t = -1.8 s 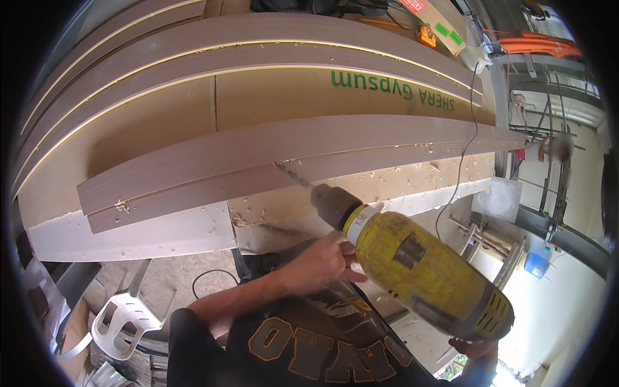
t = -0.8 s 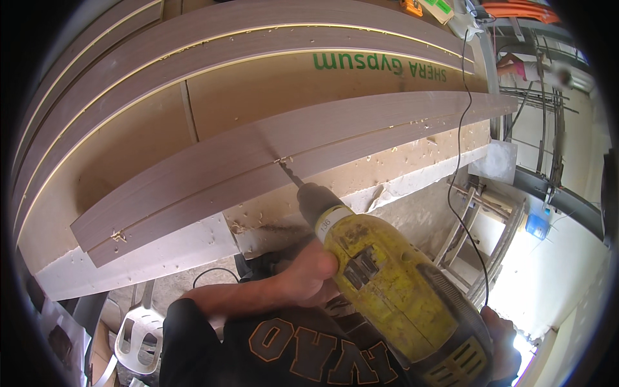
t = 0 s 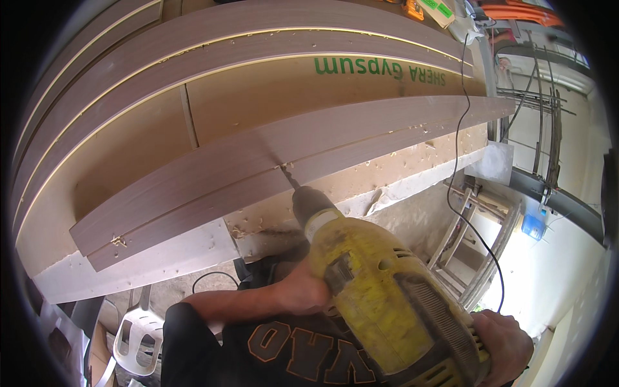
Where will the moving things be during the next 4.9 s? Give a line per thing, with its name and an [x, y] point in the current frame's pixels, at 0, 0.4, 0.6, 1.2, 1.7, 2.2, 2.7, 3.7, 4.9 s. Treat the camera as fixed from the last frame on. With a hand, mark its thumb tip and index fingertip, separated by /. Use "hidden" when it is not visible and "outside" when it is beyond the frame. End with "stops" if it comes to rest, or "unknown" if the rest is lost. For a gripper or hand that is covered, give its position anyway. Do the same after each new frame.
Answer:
left hand: [342, 323]/[360, 249] [314, 289]/[370, 237] [322, 304]/[364, 240] [325, 273]/[367, 238] [313, 287]/[365, 240] [310, 285]/[366, 242] [315, 288]/[367, 245] [346, 308]/[366, 247] [323, 296]/[367, 243]
right hand: [454, 365]/[465, 317] [445, 383]/[472, 312] [445, 371]/[476, 309] [455, 361]/[482, 303] [454, 365]/[481, 300] [462, 355]/[480, 298] [460, 361]/[475, 303] [462, 344]/[493, 286] [458, 352]/[486, 288]

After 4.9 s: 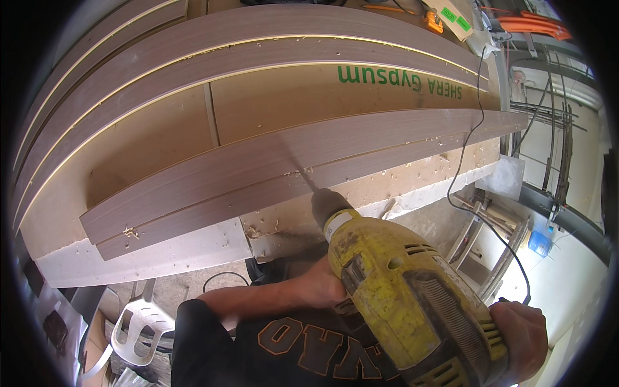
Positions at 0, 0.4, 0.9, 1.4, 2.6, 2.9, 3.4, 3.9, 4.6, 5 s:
yellow electric drill: [397, 288] [396, 288] [396, 289] [395, 289] [395, 289] [396, 289] [396, 289] [398, 291] [416, 324] [392, 276]
left hand: [339, 300]/[382, 251] [367, 297]/[389, 252] [335, 300]/[381, 253] [335, 295]/[382, 253] [336, 296]/[383, 252] [330, 298]/[383, 253] [331, 297]/[380, 250] [360, 319]/[379, 261] [367, 342]/[397, 285] [371, 308]/[369, 275]
right hand: [461, 360]/[491, 301] [476, 335]/[499, 306] [455, 367]/[491, 307] [466, 351]/[490, 307] [460, 364]/[492, 306] [460, 351]/[503, 306] [475, 332]/[499, 312] [460, 332]/[491, 317] [454, 364]/[484, 343] [450, 312]/[454, 267]

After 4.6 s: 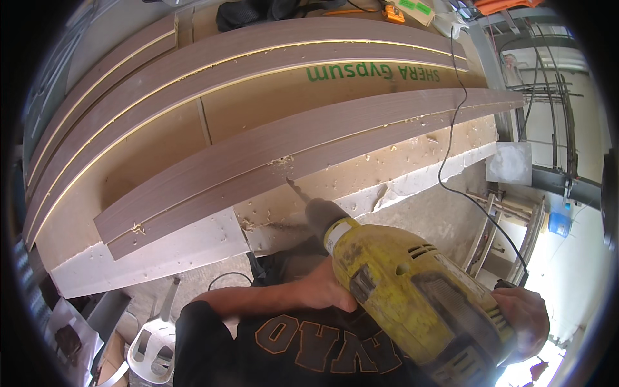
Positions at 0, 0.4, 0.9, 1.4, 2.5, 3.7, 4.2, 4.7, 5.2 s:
yellow electric drill: [406, 290] [384, 252] [350, 203] [331, 198] [334, 208] stops
small thin metal bit: hidden hidden hidden [425, 141] [305, 157] [283, 160] [280, 160] [287, 159] [288, 158]
left hand: [346, 309]/[384, 255] [365, 289]/[364, 258] [305, 207]/[314, 207] [291, 213]/[296, 210] [283, 211]/[290, 204] [290, 212]/[296, 204] [293, 211]/[299, 204] [296, 212]/[301, 206] [296, 212]/[303, 206]
right hand: [465, 340]/[495, 305] [457, 286]/[450, 233] [388, 208]/[379, 189] [426, 143]/[430, 137] [310, 161]/[308, 154] [292, 159]/[289, 156] [287, 161]/[286, 156] [291, 159]/[290, 153] [292, 159]/[287, 151]

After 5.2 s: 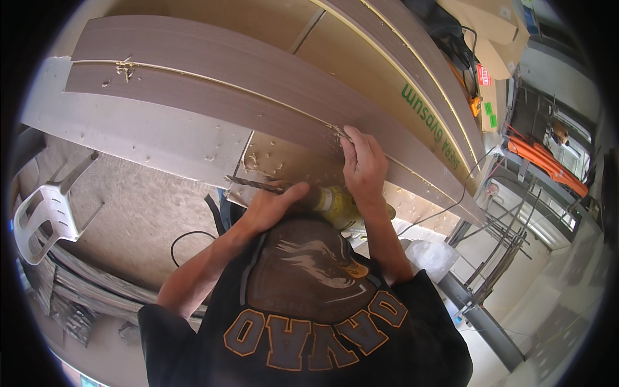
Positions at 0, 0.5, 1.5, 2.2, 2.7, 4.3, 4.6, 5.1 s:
yellow electric drill: [337, 206] [337, 205] [344, 209] [356, 216] [362, 212] [369, 209] stops
small thin metal bit: [342, 134] [344, 133] [414, 182] [400, 188] [393, 191] [341, 135] stops
left hand: [305, 185]/[303, 181] [306, 186]/[303, 184] [303, 182]/[301, 170] [270, 172]/[281, 175] [272, 207]/[273, 187] [309, 153]/[329, 131] [305, 148]/[318, 130] [309, 142]/[319, 131]
right hand: [345, 138]/[349, 129] [349, 137]/[352, 129] [413, 170]/[406, 173] [381, 201]/[383, 200] [391, 192]/[391, 192] [346, 150]/[350, 144] [340, 146]/[344, 142] [343, 148]/[344, 143]

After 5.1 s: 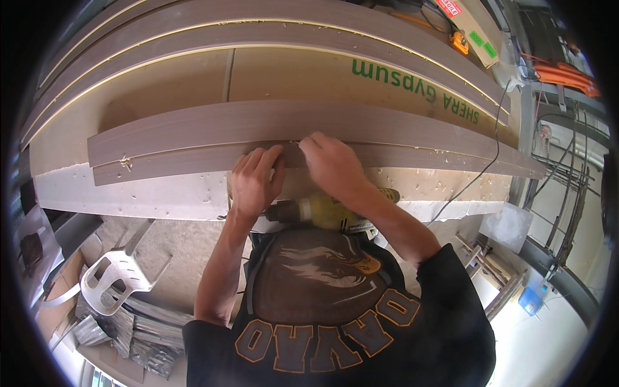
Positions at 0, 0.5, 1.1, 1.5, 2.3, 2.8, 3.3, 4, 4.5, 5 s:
small thin metal bit: [296, 143] [328, 149] [325, 159] [322, 159] [297, 145] [298, 146] [300, 146] [312, 147] [320, 147] [301, 145]
left hand: [278, 161]/[279, 149] [288, 141]/[287, 137] [295, 162]/[290, 142] [276, 161]/[276, 141] [229, 139]/[227, 126] [232, 140]/[230, 130] [235, 144]/[232, 131] [234, 144]/[233, 132] [232, 140]/[230, 130] [229, 139]/[227, 129]
right hand: [309, 154]/[307, 149] [338, 154]/[339, 149] [335, 165]/[334, 155] [330, 163]/[330, 154] [302, 155]/[304, 151] [304, 153]/[304, 150] [300, 153]/[305, 155] [295, 152]/[298, 156] [330, 152]/[332, 148] [310, 149]/[312, 146]

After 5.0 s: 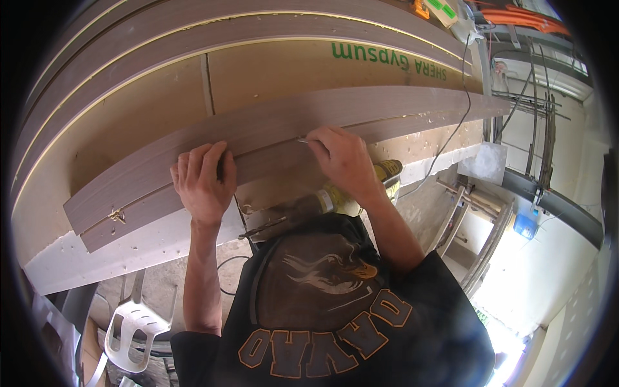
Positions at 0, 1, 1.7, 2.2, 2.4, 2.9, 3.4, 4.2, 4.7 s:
yellow electric drill: [340, 196] [340, 196] [340, 196] [340, 196] [340, 196] [340, 196] [340, 196] [340, 196] [371, 197]
long brown stepped wooden plank: [326, 117] [326, 117] [326, 117] [326, 117] [326, 117] [326, 117] [394, 116] [386, 106] [310, 105]
small thin metal bit: [304, 140] [305, 137] [303, 136] [324, 127] [317, 132] [312, 131] [410, 121] [396, 128] hidden
left hand: [224, 153]/[222, 143] [226, 151]/[223, 142] [225, 150]/[222, 142] [189, 194]/[159, 170] [108, 235]/[91, 238] [96, 228]/[79, 237] [180, 205]/[158, 142] [174, 133]/[163, 101] [119, 138]/[97, 134]
right hand: [314, 142]/[316, 138] [315, 138]/[314, 134] [319, 132]/[315, 129] [334, 125]/[330, 123] [330, 129]/[325, 128] [321, 130]/[317, 128] [411, 127]/[409, 123] [398, 134]/[399, 129] [376, 203]/[373, 176]

